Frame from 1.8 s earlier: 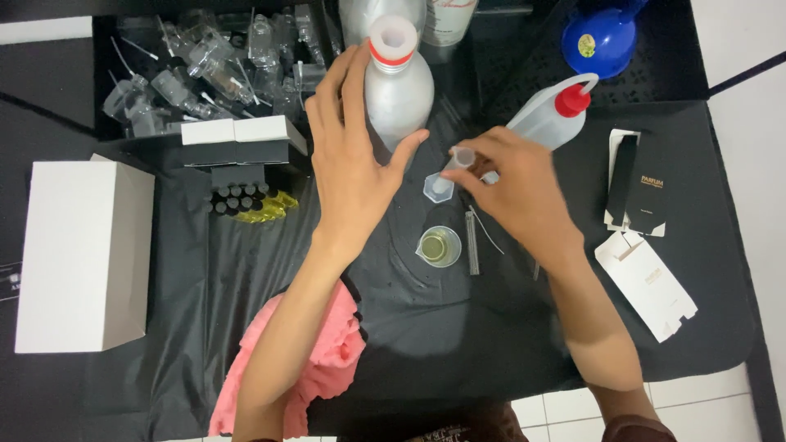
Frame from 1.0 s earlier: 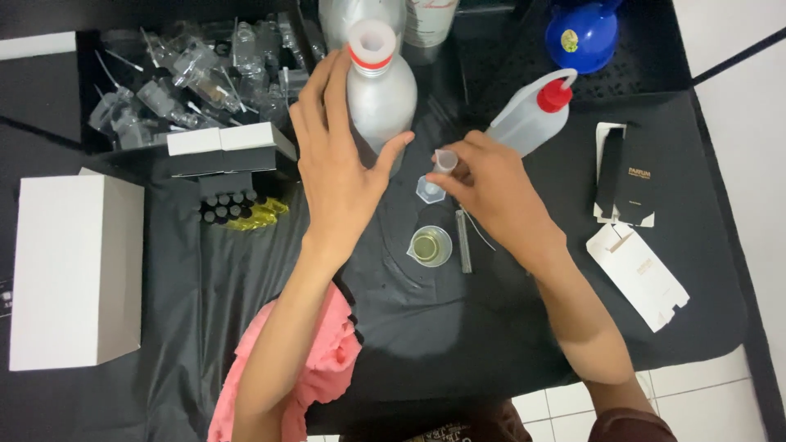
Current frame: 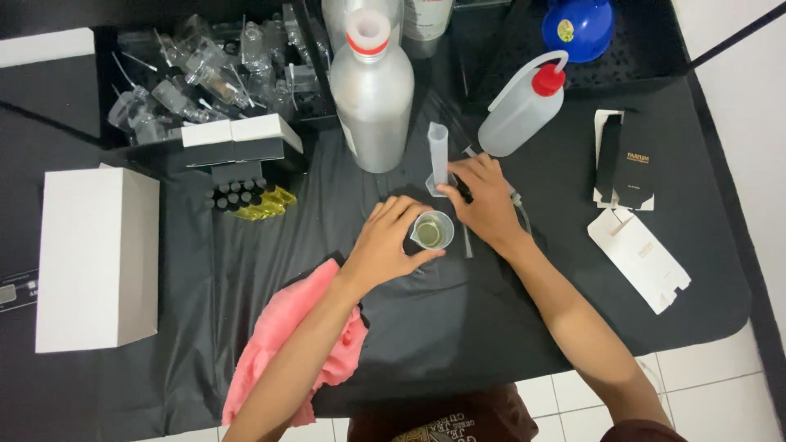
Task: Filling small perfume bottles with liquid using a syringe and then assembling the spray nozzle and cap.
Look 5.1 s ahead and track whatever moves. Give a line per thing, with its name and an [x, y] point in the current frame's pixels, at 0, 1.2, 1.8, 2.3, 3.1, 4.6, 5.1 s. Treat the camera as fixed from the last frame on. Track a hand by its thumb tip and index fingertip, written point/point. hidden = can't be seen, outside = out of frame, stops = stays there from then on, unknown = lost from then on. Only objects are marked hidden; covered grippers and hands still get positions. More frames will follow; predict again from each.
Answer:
clear plastic graduated cylinder: [438, 157] [440, 176] [458, 179] [443, 173] [448, 174] [422, 189] [433, 182]
small clear plastic beaker: [431, 231] [432, 237] [433, 237] [441, 245] [430, 231] [382, 190] [361, 180]
left hand: [441, 255]/[433, 217] [442, 262]/[428, 228] [444, 261]/[431, 226] [451, 268]/[447, 233] [438, 250]/[436, 218] [396, 199]/[376, 169] [378, 185]/[350, 160]
right hand: [437, 185]/[442, 168] [431, 194]/[437, 182] [434, 190]/[439, 178] [432, 197]/[446, 189] [434, 198]/[443, 169] [443, 189]/[443, 185] [464, 175]/[458, 174]

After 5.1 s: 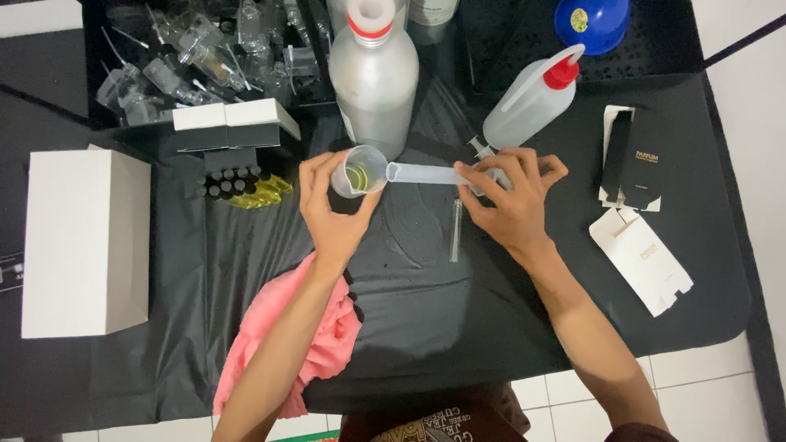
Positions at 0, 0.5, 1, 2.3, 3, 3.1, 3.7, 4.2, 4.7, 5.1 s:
clear plastic graduated cylinder: [436, 176] [460, 169] [470, 171] [472, 172] [463, 170] [464, 172] [454, 177] [437, 188] stops
small clear plastic beaker: [361, 172] [379, 178] [393, 186] [394, 188] [397, 190] [395, 190] [401, 197] [405, 204] stops
left hand: [378, 178]/[349, 151] [395, 189]/[371, 158] [406, 202]/[388, 168] [410, 203]/[391, 168] [411, 207]/[393, 172] [412, 207]/[392, 172] [418, 216]/[399, 183] [420, 226]/[400, 197] stops
right hand: [468, 170]/[462, 169] [511, 152]/[485, 151] [522, 152]/[491, 154] [511, 146]/[495, 154] [505, 150]/[485, 157] [507, 150]/[486, 156] [491, 152]/[480, 159] [466, 171]/[457, 174] [467, 174]/[457, 173] [467, 170]/[468, 178]

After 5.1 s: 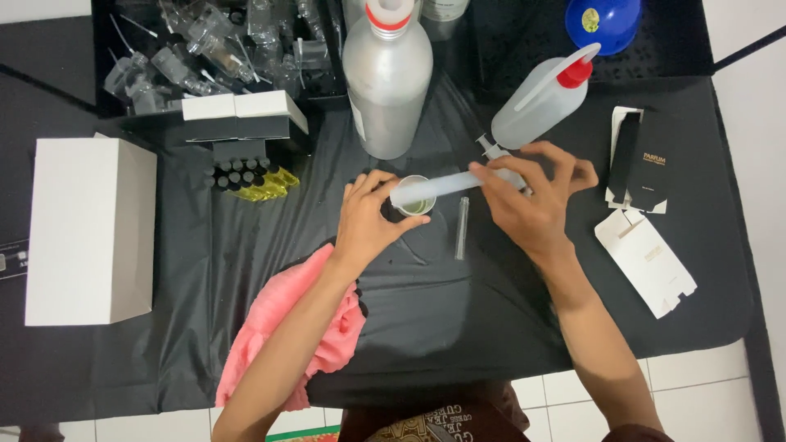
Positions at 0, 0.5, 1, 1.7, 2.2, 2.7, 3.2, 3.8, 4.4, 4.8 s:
clear plastic graduated cylinder: [452, 184] [445, 207] [485, 170] [453, 205] [487, 171] [482, 170] [460, 131] [439, 106] stops
small clear plastic beaker: [414, 200] [413, 198] [417, 200] [420, 201] [426, 208] [427, 209] [433, 212] [424, 213] [446, 207] [488, 170]
left hand: [427, 219]/[407, 189] [421, 217]/[409, 190] [429, 222]/[413, 192] [423, 223]/[417, 197] [436, 231]/[423, 199] [436, 231]/[427, 196] [433, 235]/[433, 195] [434, 235]/[420, 200] [444, 239]/[423, 199] [457, 264]/[443, 244]
right hand: [477, 166]/[478, 173] [483, 173]/[465, 174] [476, 178]/[483, 179] [493, 168]/[468, 167] [474, 173]/[486, 188] [471, 173]/[486, 166] [449, 146]/[450, 133] [478, 165]/[475, 142] [428, 228]/[444, 171] [471, 173]/[490, 143]

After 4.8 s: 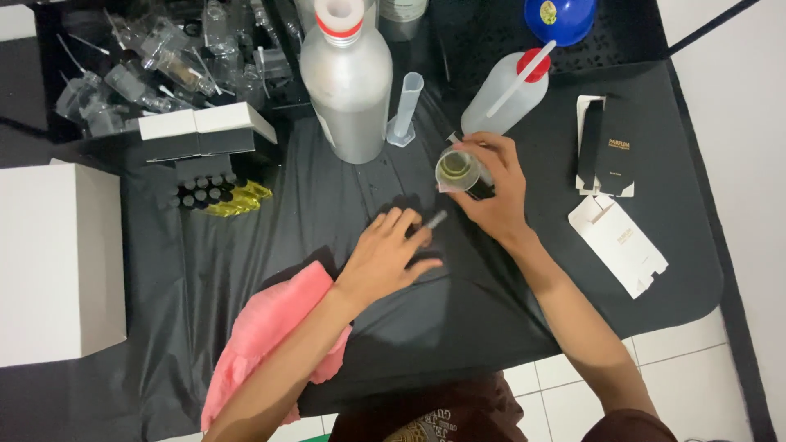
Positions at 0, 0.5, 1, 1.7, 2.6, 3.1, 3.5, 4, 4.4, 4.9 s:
small clear plastic beaker: [458, 169] [454, 170] [449, 169] stops
slim glass perfume vial: [430, 225] [412, 212] stops
left hand: [437, 264]/[421, 245] [412, 224]/[422, 208] [410, 223]/[418, 206] [404, 217]/[414, 206] [402, 216]/[414, 208] [400, 215]/[414, 207] [396, 214]/[414, 205] stops
right hand: [442, 173]/[457, 143] [432, 182]/[450, 149] [433, 183]/[443, 153] [441, 189]/[433, 160] [442, 191]/[430, 163] [439, 192]/[430, 164] [441, 191]/[430, 165] [441, 192]/[429, 168] stops

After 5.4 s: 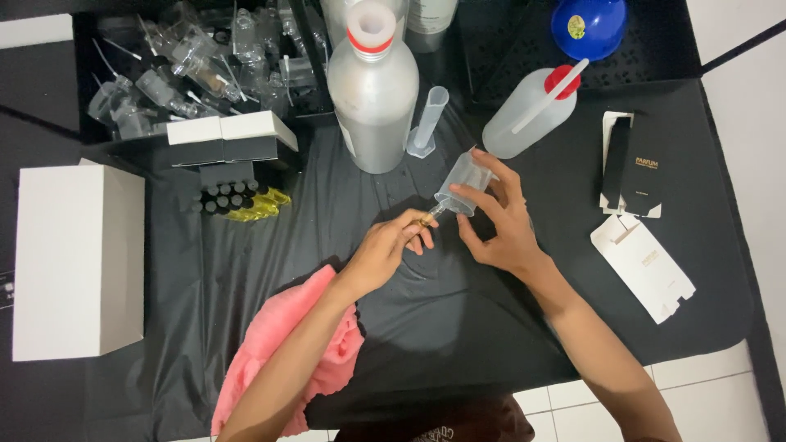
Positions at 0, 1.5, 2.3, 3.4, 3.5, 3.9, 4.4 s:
small clear plastic beaker: [464, 184] [463, 185] [471, 176] [435, 174] stops
slim glass perfume vial: [424, 222] [424, 223] [408, 211] [413, 224] stops
black spray nozzle with dip tube: hidden hidden hidden [468, 191] [469, 193] [484, 205] [496, 202]
left hand: [412, 224]/[434, 225] [413, 225]/[435, 226] [416, 220]/[414, 203] [423, 231]/[420, 219] stops
right hand: [461, 210]/[450, 186] [460, 209]/[446, 188] [470, 194]/[466, 169] [464, 201]/[470, 169] [466, 203]/[467, 180] [472, 210]/[477, 196] [491, 207]/[501, 194]

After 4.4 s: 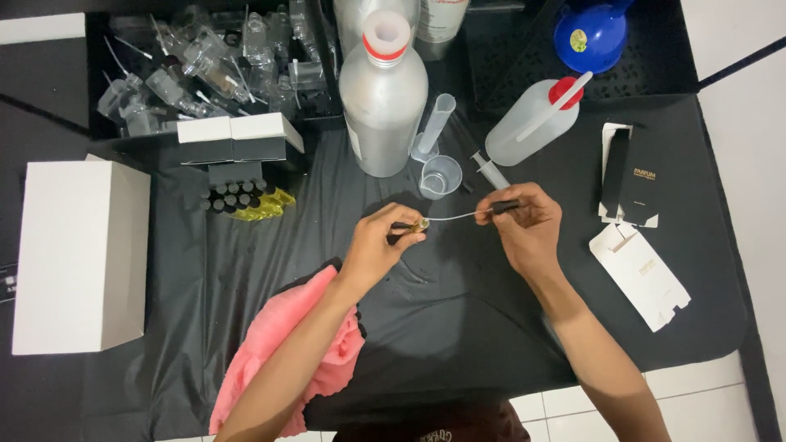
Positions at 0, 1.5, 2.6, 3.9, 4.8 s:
slim glass perfume vial: [418, 226] [420, 236] [422, 236] [454, 248] [499, 243]
black spray nozzle with dip tube: [499, 207] [441, 232] [443, 231] [478, 222] [521, 222]
left hand: [426, 235]/[423, 221] [430, 244]/[435, 232] [431, 246]/[429, 232] [443, 260]/[455, 251] [431, 234]/[440, 237]
right hand: [494, 212]/[504, 199] [435, 238]/[436, 221] [441, 239]/[436, 210] [467, 227]/[447, 240] [542, 213]/[507, 263]

